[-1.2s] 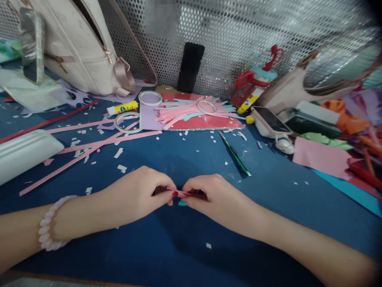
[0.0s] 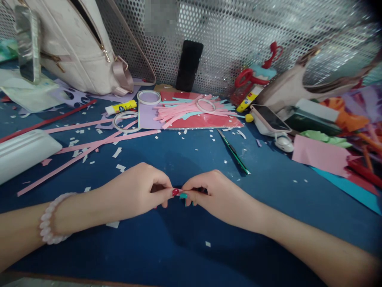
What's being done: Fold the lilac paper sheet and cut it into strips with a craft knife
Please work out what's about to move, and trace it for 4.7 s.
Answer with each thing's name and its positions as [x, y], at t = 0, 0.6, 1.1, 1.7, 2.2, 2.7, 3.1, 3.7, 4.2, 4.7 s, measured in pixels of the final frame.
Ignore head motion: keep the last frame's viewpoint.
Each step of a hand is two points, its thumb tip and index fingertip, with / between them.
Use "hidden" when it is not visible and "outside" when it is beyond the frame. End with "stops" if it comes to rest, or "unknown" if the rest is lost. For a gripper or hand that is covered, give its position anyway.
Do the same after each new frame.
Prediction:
pink paper strip: [180, 192] [181, 192] [183, 192] [183, 191] [187, 189] [190, 193] [195, 175] [184, 187] [186, 187] [181, 178]
left hand: [173, 192]/[166, 206] [172, 191]/[166, 206] [178, 192]/[175, 204] [176, 193]/[173, 205] [172, 186]/[162, 201] [171, 193]/[172, 199] [168, 171]/[160, 185] [174, 181]/[169, 191] [168, 179]/[166, 192] [161, 170]/[166, 176]
right hand: [186, 190]/[183, 206] [186, 192]/[185, 209] [186, 194]/[185, 210] [186, 196]/[186, 204] [198, 192]/[193, 204] [199, 193]/[193, 203] [206, 172]/[202, 184] [183, 191]/[190, 192] [189, 189]/[191, 197] [194, 176]/[190, 183]

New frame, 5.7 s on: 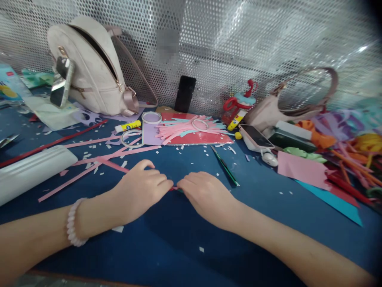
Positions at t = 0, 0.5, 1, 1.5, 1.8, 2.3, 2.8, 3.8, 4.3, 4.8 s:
pink paper strip: [174, 188] [169, 173] [163, 169] [162, 189] [162, 192] [167, 196] [160, 170] [175, 204] [166, 197] [167, 202]
left hand: [162, 180]/[168, 186] [156, 171]/[150, 184] [155, 170]/[154, 175] [164, 191]/[159, 206] unknown
right hand: [187, 186]/[181, 192] [198, 173]/[193, 181] [198, 172]/[196, 179] [180, 192]/[185, 200] [182, 194]/[184, 205] [181, 195]/[179, 205] [211, 169]/[213, 178] [202, 206]/[207, 215] [245, 184]/[246, 193] [196, 193]/[200, 203]

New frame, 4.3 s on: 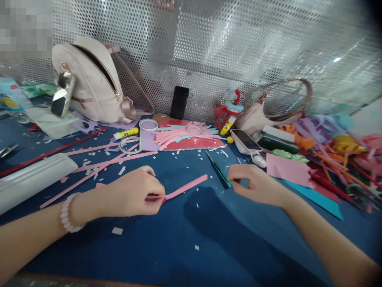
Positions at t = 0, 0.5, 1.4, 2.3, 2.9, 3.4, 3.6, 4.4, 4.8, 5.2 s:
pink paper strip: [164, 198] [165, 203] [219, 204] [184, 182] stops
green craft knife: [218, 170] [218, 170] [218, 170] [222, 169] [246, 238] [241, 243] [243, 241] [244, 238] [238, 235] [240, 235]
left hand: [159, 197]/[146, 202] [156, 204]/[145, 210] [162, 186]/[168, 189] [169, 207]/[190, 194] [173, 202]/[187, 189] [192, 229]/[208, 206] [199, 236]/[212, 211] [203, 248]/[214, 222] [204, 252]/[217, 226] [202, 252]/[217, 226]
right hand: [235, 184]/[236, 192] [191, 194]/[195, 203] [212, 153]/[211, 165] [220, 168]/[216, 160] [262, 246]/[241, 235] [262, 252]/[235, 234] [259, 250]/[234, 233] [257, 249]/[235, 231] [250, 250]/[230, 229] [250, 247]/[232, 228]

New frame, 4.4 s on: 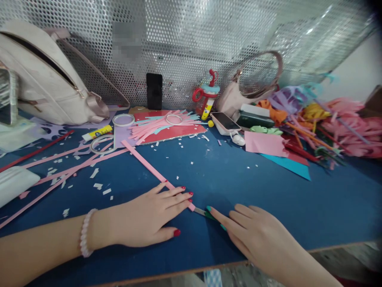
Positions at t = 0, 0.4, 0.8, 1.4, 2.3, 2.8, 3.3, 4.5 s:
pink paper strip: [158, 175] [158, 175] [157, 174] [157, 179] [151, 181] stops
green craft knife: [212, 216] [210, 215] [211, 214] [205, 230] [192, 227] [191, 221] [185, 218] [179, 208]
left hand: [179, 233]/[192, 206] [180, 237]/[194, 209] [179, 237]/[194, 209] [164, 242]/[187, 229] [147, 261]/[177, 224] [150, 255]/[176, 222] [148, 255]/[174, 225] [143, 247]/[168, 213]
right hand: [230, 223]/[211, 211] [227, 224]/[208, 209] [227, 221]/[209, 208] [221, 234]/[203, 222] [212, 239]/[188, 228] [211, 233]/[187, 221] [203, 226]/[181, 215] [197, 216]/[177, 208]

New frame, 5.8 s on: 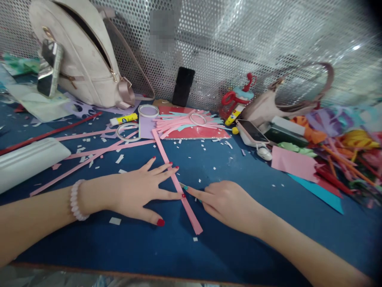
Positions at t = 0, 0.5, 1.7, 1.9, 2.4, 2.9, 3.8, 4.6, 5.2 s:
pink paper strip: [174, 178] [174, 178] [184, 209] [183, 209] [182, 209] [185, 215] [183, 211] stops
green craft knife: [190, 191] [184, 177] [190, 194] [186, 188] [185, 183] [189, 192] [180, 176] [176, 172] [173, 159]
left hand: [162, 225]/[184, 197] [163, 224]/[183, 196] [167, 236]/[183, 199] [167, 238]/[183, 200] [171, 250]/[184, 210] [160, 221]/[174, 188] [157, 199]/[170, 168] [149, 194]/[163, 167] [152, 193]/[162, 168]
right hand: [204, 198]/[186, 189] [197, 185]/[182, 177] [203, 201]/[185, 194] [198, 193]/[181, 186] [195, 187]/[179, 181] [200, 196]/[182, 190] [187, 179]/[171, 173] [183, 174]/[167, 168] [173, 160]/[164, 155]

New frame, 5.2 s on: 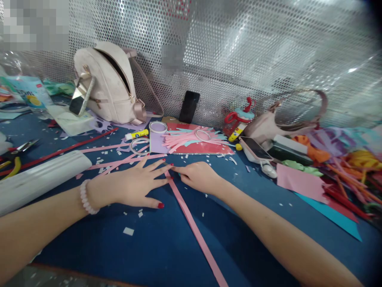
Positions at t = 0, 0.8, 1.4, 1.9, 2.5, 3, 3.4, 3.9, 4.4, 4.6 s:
pink paper strip: [193, 224] [194, 225] [203, 219] [198, 167] [188, 131] [191, 134] [191, 136] hidden hidden hidden
green craft knife: [180, 173] [189, 160] [204, 172] stops
thin white tape ring: [202, 136] [202, 136] [202, 136] [202, 136] [202, 136] [210, 132] [229, 119] [217, 125] [205, 131] [200, 134]
left hand: [163, 206]/[171, 182] [167, 189]/[173, 181] [165, 186]/[164, 185] [161, 162]/[162, 168] [179, 140]/[177, 139] [180, 139]/[179, 136] [178, 145]/[179, 139] [178, 135]/[176, 131] [171, 133]/[168, 132] [162, 133]/[160, 130]
right hand: [182, 174]/[173, 169] [192, 175]/[183, 170] [182, 199]/[180, 193] [209, 174]/[212, 180] [203, 138]/[205, 128] [208, 132]/[209, 129] [227, 125]/[223, 118] [193, 141]/[187, 137] [184, 139]/[182, 137] [175, 143]/[174, 144]

